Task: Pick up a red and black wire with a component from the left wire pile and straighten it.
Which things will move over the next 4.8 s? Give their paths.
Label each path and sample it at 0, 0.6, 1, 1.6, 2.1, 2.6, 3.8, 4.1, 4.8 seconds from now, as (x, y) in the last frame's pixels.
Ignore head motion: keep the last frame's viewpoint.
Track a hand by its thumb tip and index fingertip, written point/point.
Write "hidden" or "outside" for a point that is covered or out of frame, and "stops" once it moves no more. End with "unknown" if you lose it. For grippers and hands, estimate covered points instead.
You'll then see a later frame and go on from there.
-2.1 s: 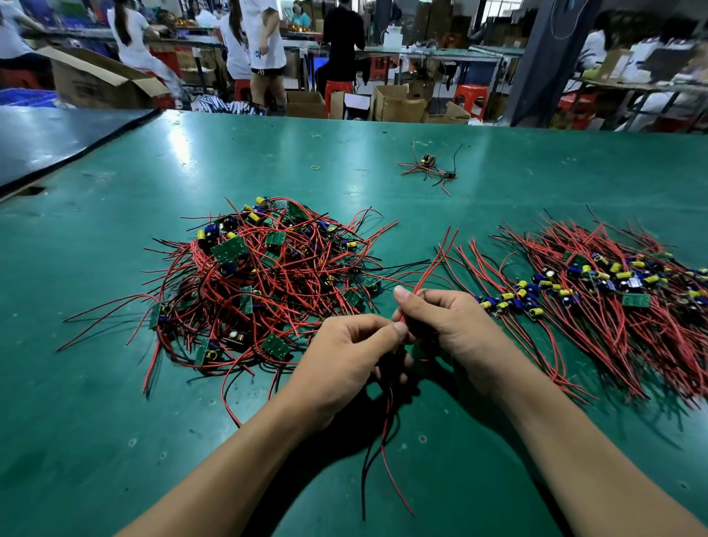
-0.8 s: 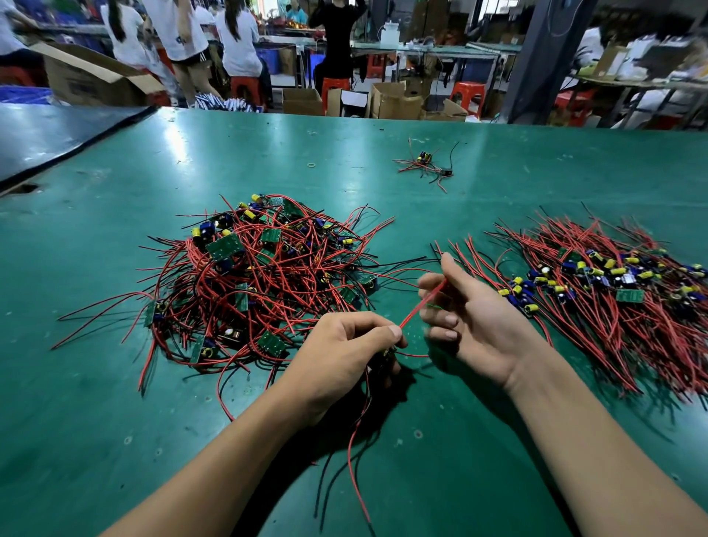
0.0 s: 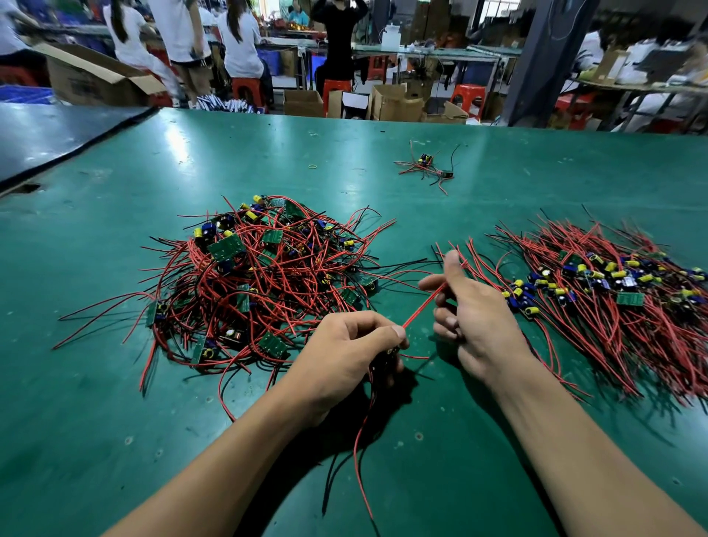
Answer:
small circuit board with red and black wires: (384, 360) (382, 359) (381, 354) (389, 374) (382, 323) (380, 285) (391, 349) (384, 350) (386, 369)
left hand: (402, 334)/(407, 351) (396, 328)/(403, 345) (396, 325)/(408, 339) (409, 347)/(415, 365) (382, 307)/(387, 296) (374, 297)/(373, 278) (400, 323)/(410, 330) (393, 325)/(406, 332) (401, 334)/(410, 344)
right hand: (455, 251)/(428, 288) (454, 251)/(420, 287) (391, 289)/(380, 306) (456, 257)/(447, 274) (395, 303)/(395, 303) (393, 281)/(397, 303) (394, 284)/(373, 298) (379, 307)/(365, 311) (401, 275)/(398, 312)

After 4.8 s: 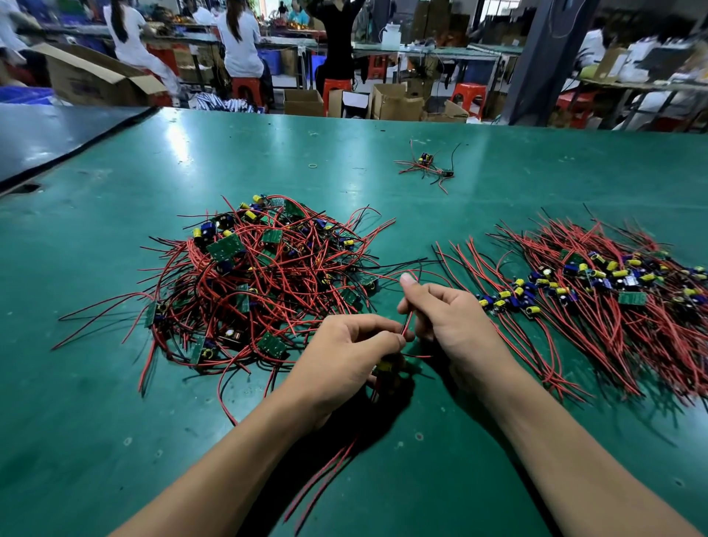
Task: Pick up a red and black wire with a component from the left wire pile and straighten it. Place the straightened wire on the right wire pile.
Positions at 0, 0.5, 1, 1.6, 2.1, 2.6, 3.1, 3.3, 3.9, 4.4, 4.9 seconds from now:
small circuit board with red and black wires: (386, 369) (379, 372) (378, 374) (372, 366) (373, 362) (372, 368) (372, 368) (374, 366) (377, 359) (391, 338) (442, 291)
left hand: (401, 333)/(411, 344) (399, 327)/(402, 349) (401, 331)/(409, 347) (396, 324)/(403, 345) (397, 322)/(405, 344) (397, 327)/(406, 348) (394, 324)/(403, 346) (395, 327)/(404, 348) (388, 303)/(402, 328) (334, 270)/(392, 298) (341, 274)/(391, 294)
right hand: (401, 274)/(398, 312) (389, 293)/(390, 322) (414, 270)/(409, 300) (400, 282)/(382, 299) (419, 263)/(415, 288) (437, 260)/(431, 291) (383, 299)/(370, 312) (399, 283)/(393, 303) (449, 250)/(415, 276) (390, 294)/(400, 275) (426, 288)/(441, 265)

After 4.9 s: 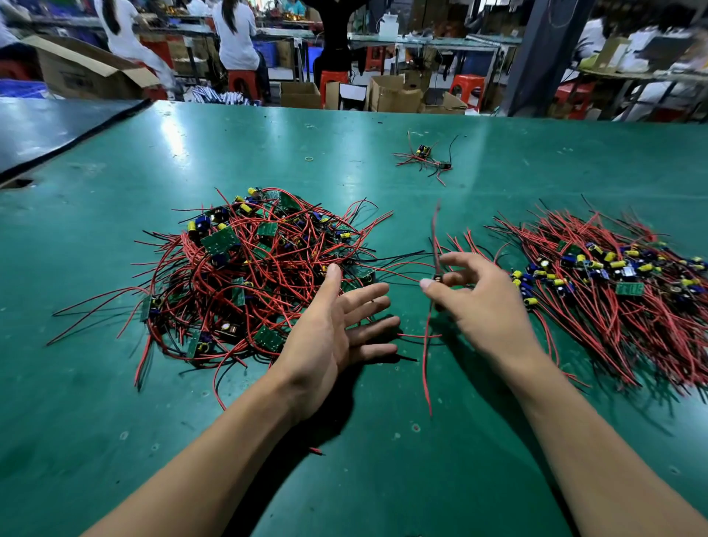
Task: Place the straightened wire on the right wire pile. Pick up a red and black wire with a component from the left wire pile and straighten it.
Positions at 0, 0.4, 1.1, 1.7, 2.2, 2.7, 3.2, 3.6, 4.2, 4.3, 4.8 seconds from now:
small circuit board with red and black wires: (438, 282) (450, 284) (470, 287) stops
small circuit board with red and black wires: (366, 277) (366, 277) (366, 277) (377, 277) (433, 206) (461, 239) (381, 300) (390, 322) (391, 310) (391, 310) (384, 334)
left hand: (336, 267)/(387, 287) (337, 270)/(384, 286) (384, 302)/(400, 329) (390, 305)/(399, 335) (388, 306)/(397, 330) (368, 333)/(384, 329) (378, 294)/(394, 308) (387, 314)/(394, 321) (383, 308)/(390, 311) (385, 310)/(389, 311) (388, 313)/(394, 320)
right hand: (422, 280)/(438, 258) (432, 285)/(436, 266) (379, 317)/(359, 265) (371, 283)/(373, 271) (434, 204)/(434, 198) (458, 236)/(436, 237) (382, 288)/(390, 287) (382, 309)/(375, 306) (402, 285)/(388, 267) (405, 277)/(397, 271) (393, 282)/(394, 286)

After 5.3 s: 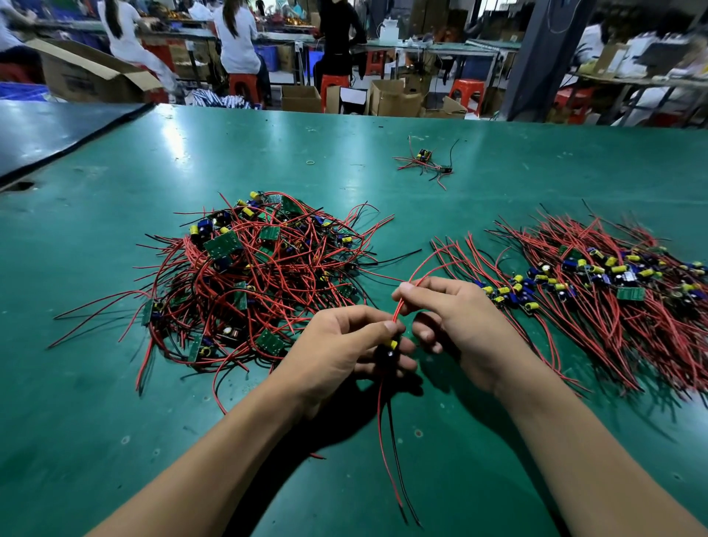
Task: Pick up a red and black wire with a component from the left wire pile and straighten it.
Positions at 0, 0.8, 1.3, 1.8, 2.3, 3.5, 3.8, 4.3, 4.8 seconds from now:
small circuit board with red and black wires: (388, 352) (379, 354) (381, 353) (376, 348) (376, 350) (375, 348) (379, 350) (367, 294) (385, 277)
left hand: (393, 326)/(401, 332) (389, 327)/(403, 341) (392, 326)/(402, 339) (386, 318)/(397, 331) (396, 326)/(405, 345) (391, 323)/(401, 341) (397, 327)/(407, 344) (353, 271)/(357, 286) (365, 287)/(367, 280)
right hand: (398, 287)/(398, 302) (376, 297)/(364, 326) (441, 251)/(411, 285) (419, 263)/(392, 285) (415, 267)/(409, 287) (418, 260)/(403, 280) (445, 254)/(440, 271) (367, 327)/(365, 322) (406, 267)/(393, 302)

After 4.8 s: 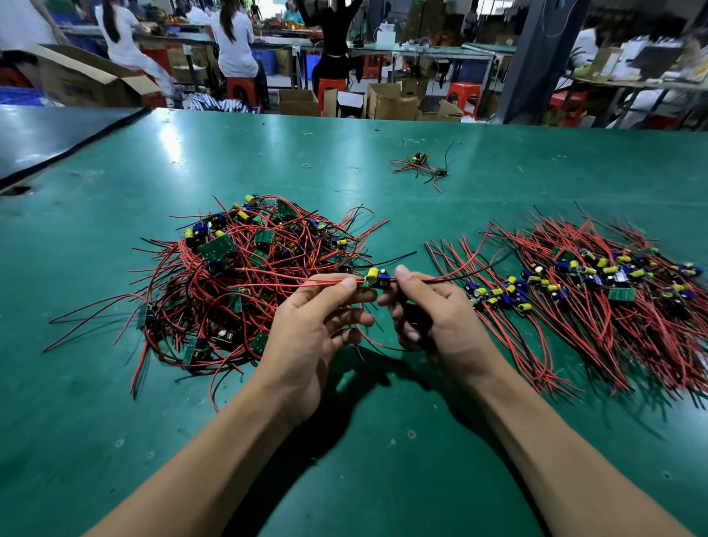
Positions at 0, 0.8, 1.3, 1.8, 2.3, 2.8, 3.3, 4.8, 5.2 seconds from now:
small circuit board with red and black wires: (377, 279) (395, 335) (387, 350) (387, 362) (385, 359) (382, 359) stops
left hand: (357, 289)/(360, 282) (391, 327)/(381, 321) (395, 327)/(399, 337) (394, 328)/(402, 336) (396, 332)/(400, 341) (392, 332)/(395, 339) (388, 330)/(393, 342) (393, 335)/(397, 344) (396, 336)/(400, 346)
right hand: (398, 269)/(385, 303) (384, 290)/(377, 303) (386, 282)/(373, 301) (397, 273)/(379, 297) (424, 266)/(404, 283) (412, 267)/(394, 290) (374, 317)/(370, 318) (403, 274)/(391, 297) (439, 262)/(418, 275)

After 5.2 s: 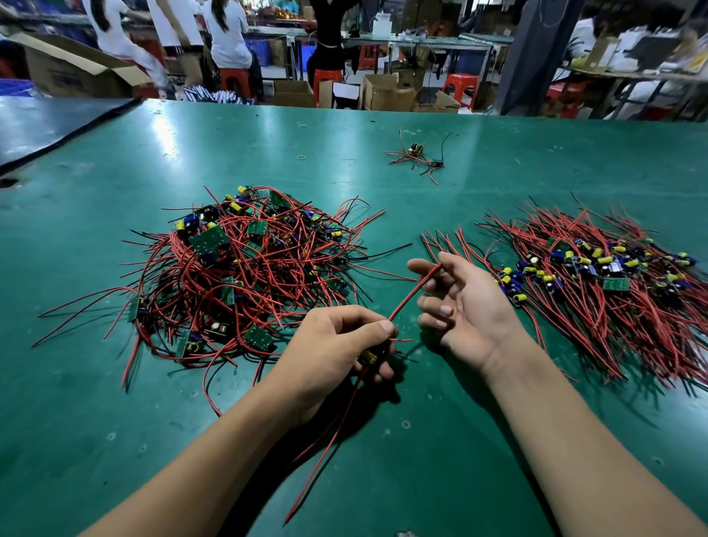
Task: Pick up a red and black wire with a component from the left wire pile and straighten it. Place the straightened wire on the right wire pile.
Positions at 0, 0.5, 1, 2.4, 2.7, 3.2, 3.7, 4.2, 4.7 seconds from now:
small circuit board with red and black wires: (373, 354) (373, 342) (379, 335) (481, 282) stops
small circuit board with red and black wires: (335, 283) (335, 283) (335, 283) (335, 283) (335, 283) (414, 297) (389, 338) (378, 295) (390, 293)
left hand: (390, 327)/(394, 336) (377, 303)/(389, 320) (317, 264)/(373, 291) (361, 293)/(379, 299) (371, 304)/(385, 313) (365, 291)/(381, 301) (373, 291)/(381, 311) (395, 344)/(377, 363) (385, 296)/(387, 324)
right hand: (433, 253)/(412, 265) (438, 235)/(396, 264) (361, 316)/(368, 283) (391, 296)/(387, 283) (388, 296)/(388, 294) (393, 267)/(394, 280) (387, 344)/(387, 349) (377, 271)/(371, 283) (383, 270)/(375, 265)

